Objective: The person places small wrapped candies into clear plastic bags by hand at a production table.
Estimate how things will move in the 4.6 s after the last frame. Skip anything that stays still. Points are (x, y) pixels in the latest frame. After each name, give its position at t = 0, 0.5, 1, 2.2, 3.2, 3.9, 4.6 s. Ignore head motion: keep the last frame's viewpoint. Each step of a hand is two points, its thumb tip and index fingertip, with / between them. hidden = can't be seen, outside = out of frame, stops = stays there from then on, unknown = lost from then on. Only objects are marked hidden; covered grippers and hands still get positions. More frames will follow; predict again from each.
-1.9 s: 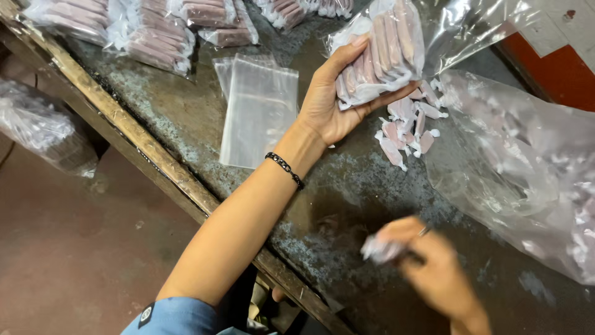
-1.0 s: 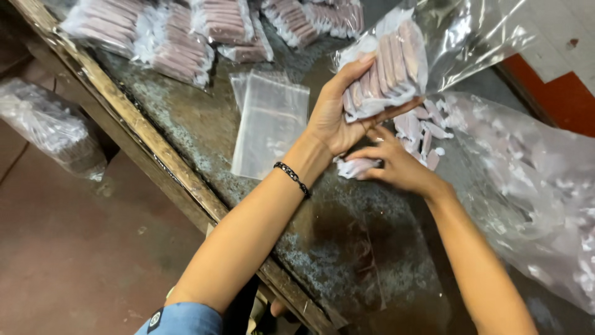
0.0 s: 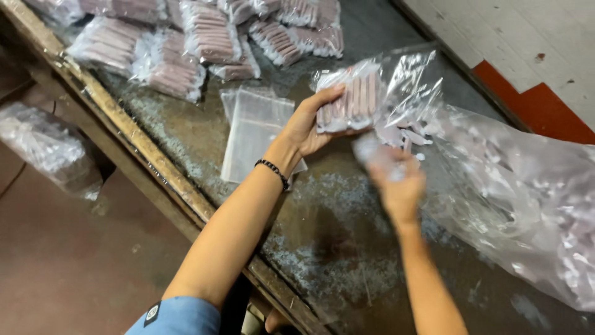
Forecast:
clear plastic bag filled with candies: (353, 99) (394, 172) (395, 181) (428, 181) (383, 187) (379, 167) (375, 188)
bunch of wrapped pink candies: (379, 156) (481, 189) (447, 211) (464, 187) hidden hidden hidden
left hand: (346, 80)/(360, 87) (388, 151)/(401, 151) (394, 160)/(410, 159) (412, 169)/(429, 147) (401, 152)/(399, 154) (391, 124)/(390, 130) (394, 153)/(387, 159)
right hand: (365, 165)/(386, 153) (466, 202)/(491, 170) (448, 236)/(457, 195) (541, 188)/(499, 180) (369, 186)/(386, 171) (387, 185)/(383, 156) (457, 163)/(436, 158)

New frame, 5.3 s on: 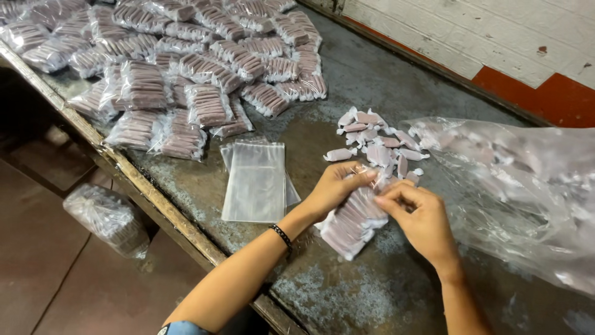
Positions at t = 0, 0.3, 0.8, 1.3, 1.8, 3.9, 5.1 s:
clear plastic bag filled with candies: (355, 221) (362, 216) (368, 204) (377, 209) (367, 180) hidden hidden
clear plastic bag: (255, 182) (255, 182) (255, 182) (255, 182) (255, 182) (255, 182) (344, 254)
left hand: (378, 175)/(373, 183) (380, 174)/(371, 181) (375, 171)/(373, 171) (366, 175)/(375, 154) (352, 196)/(353, 195) (194, 73)/(194, 67) (315, 232)/(313, 221)
right hand: (372, 201)/(377, 205) (392, 185)/(401, 180) (411, 174)/(396, 176) (405, 180)/(399, 177) (373, 203)/(388, 208) (377, 191)/(362, 183) (381, 188)/(358, 185)

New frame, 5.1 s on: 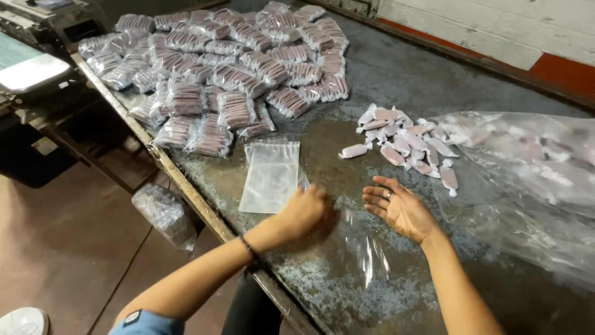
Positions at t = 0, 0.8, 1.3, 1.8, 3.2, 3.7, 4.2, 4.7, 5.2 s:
clear plastic bag: (355, 244) (362, 195) (311, 138) (304, 132) (298, 138) (301, 123) (340, 141) (337, 121) (334, 96)
bunch of wrapped pink candies: hidden hidden (375, 169) (409, 201) (393, 200) (330, 175) (344, 184) (350, 185) (355, 186)
left hand: (329, 222)/(328, 213) (360, 173)/(358, 176) (311, 127)/(313, 114) (300, 114)/(285, 107) (292, 110)/(290, 109) (266, 99)/(284, 101) (344, 151)/(347, 157) (347, 172)/(347, 170) (311, 122)/(309, 118)
right hand: (396, 181)/(374, 178) (391, 175)/(387, 181) (391, 179)/(387, 161) (401, 213)/(412, 200) (395, 213)/(397, 203) (326, 184)/(335, 181) (339, 196)/(345, 172) (341, 199)/(345, 177) (350, 202)/(359, 183)

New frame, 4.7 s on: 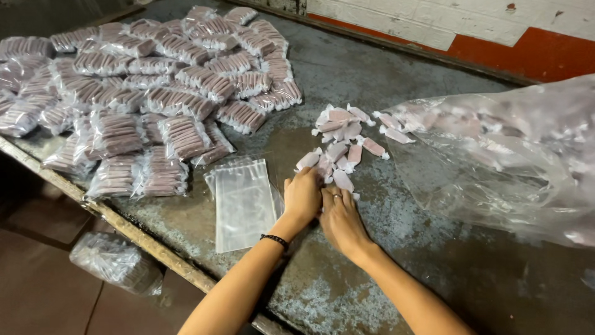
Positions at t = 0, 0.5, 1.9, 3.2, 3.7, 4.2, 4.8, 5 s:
clear plastic bag: (300, 133) (294, 110) (270, 169) (289, 177) (282, 175) (274, 161) (283, 168) (291, 162)
bunch of wrapped pink candies: (327, 197) (331, 196) (334, 192) (356, 179) (351, 186) (352, 185) (332, 193) (333, 191)
left hand: (320, 183)/(319, 180) (277, 143)/(271, 136) (300, 181)/(304, 170) (321, 198)/(339, 161) (301, 183)/(314, 162) (312, 191)/(308, 176) (318, 198)/(324, 173) (320, 203)/(329, 170)
right hand: (321, 213)/(320, 189) (330, 214)/(334, 192) (328, 202)/(344, 187) (349, 188)/(365, 176) (343, 196)/(360, 181) (350, 201)/(361, 183) (334, 203)/(340, 189) (337, 207)/(338, 190)

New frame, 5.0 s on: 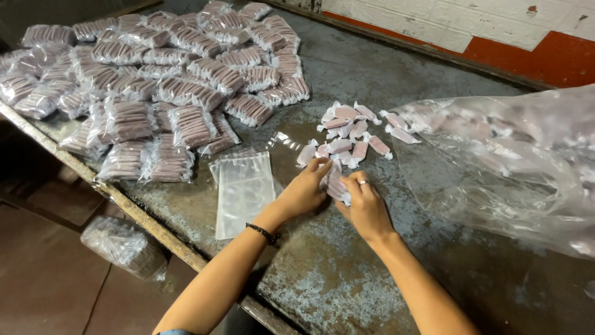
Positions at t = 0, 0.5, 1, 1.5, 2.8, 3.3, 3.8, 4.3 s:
clear plastic bag: (296, 154) (334, 172) (351, 182) (355, 195) (346, 180) (276, 124) (271, 124) (277, 127)
bunch of wrapped pink candies: (337, 184) (333, 176) (351, 174) (343, 184) (328, 178) (266, 142) (262, 142) (266, 145)
bunch of wrapped pink candies: hidden hidden hidden hidden hidden (341, 187) (384, 233) (337, 196)
left hand: (323, 196)/(334, 163) (345, 211)/(365, 183) (331, 160)/(309, 153) (359, 165)/(363, 183) (346, 182)/(339, 178) (263, 121)/(271, 115) (256, 119)/(263, 117) (263, 121)/(269, 124)
right hand: (340, 200)/(341, 183) (344, 186)/(344, 180) (338, 189)/(356, 169) (332, 195)/(348, 181) (348, 183)/(343, 173) (336, 185)/(332, 164) (383, 246)/(386, 228) (341, 216)/(349, 209)

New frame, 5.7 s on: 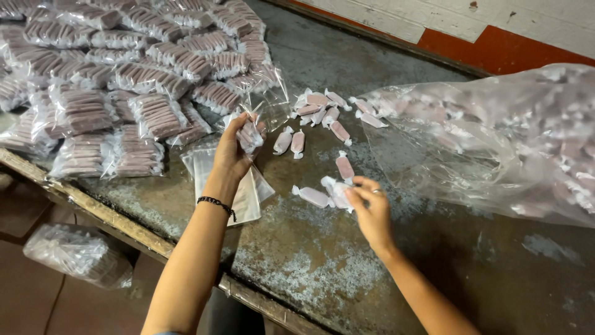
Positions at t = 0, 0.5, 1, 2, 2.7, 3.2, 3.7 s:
clear plastic bag: (256, 118) (254, 117) (255, 117) (257, 117) (303, 152) (309, 151) (319, 170)
bunch of wrapped pink candies: (248, 136) (247, 135) (247, 134) (249, 135) (293, 160) (294, 155) (306, 168)
bunch of wrapped pink candies: (338, 194) (326, 204) (322, 212) (316, 180) (314, 185) (387, 134) (358, 164)
left hand: (245, 112)/(251, 114) (244, 112)/(250, 114) (243, 111)/(249, 112) (246, 113)/(253, 116) (299, 145)/(299, 151) (302, 135)/(305, 144) (318, 156)/(323, 161)
right hand: (345, 194)/(345, 193) (325, 211)/(338, 188) (320, 225)/(321, 203) (322, 189)/(329, 174) (308, 200)/(315, 174) (369, 150)/(392, 131) (354, 187)/(353, 156)

